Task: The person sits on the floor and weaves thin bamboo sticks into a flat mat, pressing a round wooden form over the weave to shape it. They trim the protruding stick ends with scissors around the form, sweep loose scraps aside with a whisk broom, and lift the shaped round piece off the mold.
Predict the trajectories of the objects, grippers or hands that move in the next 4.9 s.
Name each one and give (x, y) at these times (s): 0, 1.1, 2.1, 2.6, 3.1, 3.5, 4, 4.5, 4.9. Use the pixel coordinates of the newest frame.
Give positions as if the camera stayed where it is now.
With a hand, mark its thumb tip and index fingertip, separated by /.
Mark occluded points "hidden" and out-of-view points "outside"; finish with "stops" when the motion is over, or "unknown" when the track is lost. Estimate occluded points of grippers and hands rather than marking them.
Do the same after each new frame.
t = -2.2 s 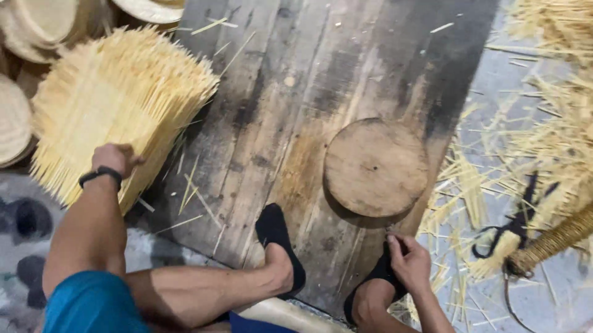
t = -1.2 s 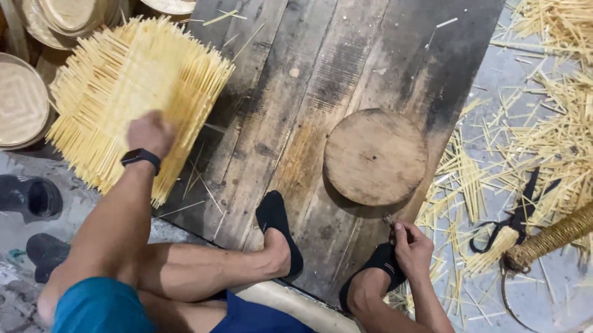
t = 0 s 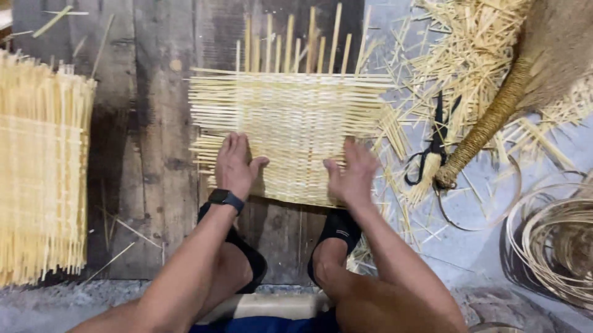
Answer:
woven bamboo mat: (292, 134) (290, 130) (297, 112) stops
thin bamboo hoop: (478, 189) (478, 189) (478, 189) (464, 228) (420, 133) (373, 186) (364, 193) (372, 144) (366, 107)
left hand: (267, 159)/(241, 134) (284, 179)/(300, 153) (297, 185)/(309, 148) (319, 179)/(323, 145) (426, 156)/(433, 146) (335, 125)/(337, 164) (318, 124)/(306, 157) (303, 125)/(302, 157) (261, 112)/(271, 144)
right hand: (329, 163)/(348, 143) (318, 139)/(336, 112) (364, 114)/(373, 93) (445, 238)/(447, 235) (525, 162)/outside (342, 164)/(370, 145) (338, 137)/(381, 154) (415, 99)/(423, 126) (476, 82)/(444, 95)

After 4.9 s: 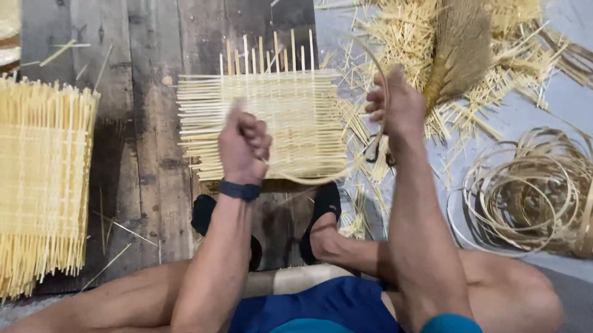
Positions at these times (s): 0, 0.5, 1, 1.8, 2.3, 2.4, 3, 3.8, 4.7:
thin bamboo hoop: (320, 111) (308, 128) (304, 122) (314, 106) (307, 189) (316, 191) (329, 185) (284, 123) (267, 140)
left hand: (241, 102)/(250, 127) (241, 96)/(249, 113) (227, 103)/(232, 125) (236, 121)/(256, 118) (225, 98)/(252, 150) (239, 98)/(253, 148) (237, 102)/(256, 141) (206, 106)/(206, 129) (214, 139)/(209, 132)
right hand: (384, 67)/(370, 87) (385, 105)/(366, 126) (385, 98)/(378, 129) (383, 95)/(366, 115) (254, 153)/(257, 140) (259, 145)/(262, 139) (262, 139)/(257, 132) (352, 98)/(334, 109) (311, 125)/(311, 118)

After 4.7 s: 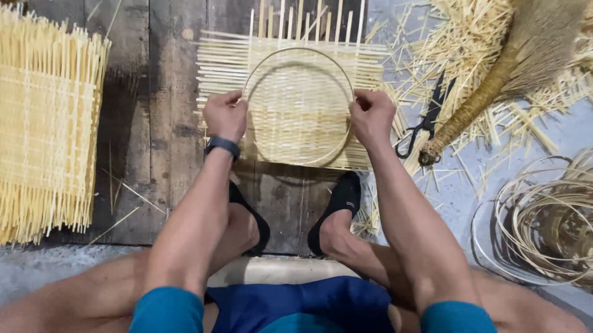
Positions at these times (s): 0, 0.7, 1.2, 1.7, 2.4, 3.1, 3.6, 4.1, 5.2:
woven bamboo mat: (296, 102) (296, 102) (296, 102) (296, 102) (320, 76) (315, 72) (311, 77) (289, 65) (341, 72)
thin bamboo hoop: (298, 106) (302, 109) (303, 114) (298, 115) (313, 113) (305, 107) (303, 106) (291, 109) (307, 95)
straw whisk broom: (508, 63) (508, 63) (508, 63) (508, 63) (508, 63) (508, 63) (508, 63) (508, 63) (527, 56)
left hand: (244, 99)/(239, 90) (250, 106)/(245, 100) (252, 107)/(247, 103) (246, 87)/(242, 89) (311, 43)/(314, 48) (312, 36)/(299, 54) (314, 41)/(301, 52) (257, 73)/(257, 71) (297, 144)/(303, 131)
right hand: (355, 101)/(356, 92) (355, 105)/(361, 101) (354, 111)/(359, 108) (344, 110)/(354, 97) (280, 164)/(285, 127) (324, 51)/(325, 55) (339, 56)/(337, 73) (265, 49)/(279, 54) (409, 138)/(436, 138)

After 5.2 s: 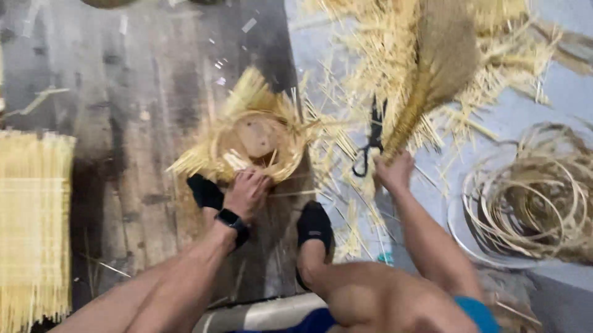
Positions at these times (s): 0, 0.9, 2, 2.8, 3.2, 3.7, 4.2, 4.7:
woven bamboo mat: (252, 134) (249, 142) (269, 149) (275, 150) (275, 159) (270, 150) (267, 153) (271, 158)
thin bamboo hoop: (259, 148) (252, 146) (267, 148) (273, 148) (273, 156) (270, 148) (268, 151) (272, 156)
round wooden form: (258, 143) (251, 142) (268, 148) (275, 148) (273, 156) (271, 146) (269, 151) (273, 156)
large black scissors: (374, 139) (374, 134) (323, 129) (327, 121) (331, 126) (324, 126) (319, 130) (317, 123)
straw whisk broom: (428, 69) (450, 50) stops
left hand: (262, 193)/(264, 180) (283, 149)/(248, 120) (297, 157)/(271, 126) (292, 166)/(279, 130) (284, 178)/(286, 138) (286, 162)/(250, 125) (285, 163)/(251, 125) (283, 174)/(262, 127)
right hand: (376, 157)/(403, 150) (358, 173)/(378, 165) (335, 155)/(349, 142) (329, 146)/(355, 140) (341, 149)/(356, 138) (348, 151)/(357, 133) (326, 158)/(353, 147) (333, 143)/(344, 127)

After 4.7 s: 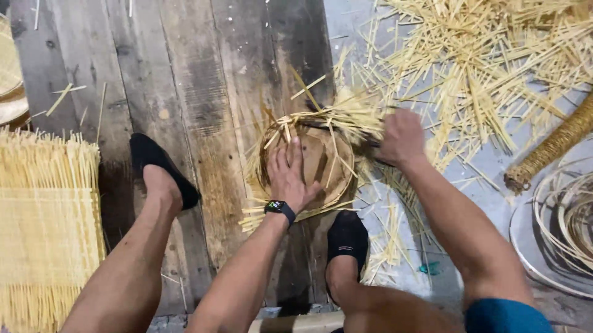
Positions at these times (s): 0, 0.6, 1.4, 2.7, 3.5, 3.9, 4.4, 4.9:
large black scissors: (357, 132) (344, 123) (337, 119) (433, 141) (371, 141) (371, 134) (366, 137) (366, 135)
left hand: (319, 184)/(294, 136) (307, 193)/(307, 141) (323, 190)/(312, 152) (331, 178)/(293, 137) (331, 177)/(293, 138) (325, 186)/(305, 138) (319, 191)/(313, 141) (307, 187)/(310, 137)
right hand: (376, 144)/(389, 126) (373, 141)/(381, 127) (357, 145)/(375, 133) (432, 172)/(438, 179) (388, 157)/(404, 150) (394, 146)/(404, 141) (390, 144)/(400, 140) (387, 155)/(399, 143)

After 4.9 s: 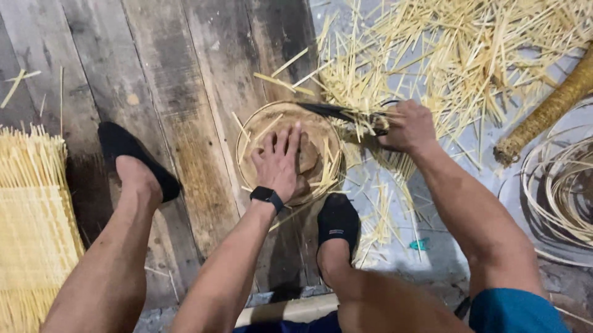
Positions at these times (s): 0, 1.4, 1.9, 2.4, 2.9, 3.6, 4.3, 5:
woven bamboo mat: (289, 153) (292, 154) (295, 163) (295, 165) (301, 160) (314, 165) (297, 170) (299, 167)
thin bamboo hoop: (289, 153) (292, 154) (295, 163) (295, 165) (301, 160) (314, 165) (297, 170) (299, 167)
round wooden form: (289, 153) (292, 154) (295, 163) (295, 165) (300, 160) (314, 165) (299, 172) (299, 168)
large black scissors: (357, 117) (371, 128) (355, 126) (394, 110) (411, 154) (422, 157) (411, 157) (411, 157)
left hand: (297, 173)/(298, 120) (316, 159)/(276, 123) (316, 176)/(292, 127) (325, 171)/(298, 129) (383, 148)/(381, 141) (327, 116)/(319, 115) (327, 131)/(316, 126) (266, 138)/(259, 139)
right hand: (379, 137)/(391, 123) (380, 149)/(397, 126) (377, 133)/(387, 127) (389, 134)/(382, 146) (406, 197)/(362, 186) (407, 182)/(430, 169) (341, 168)/(347, 167) (342, 178)/(346, 181)

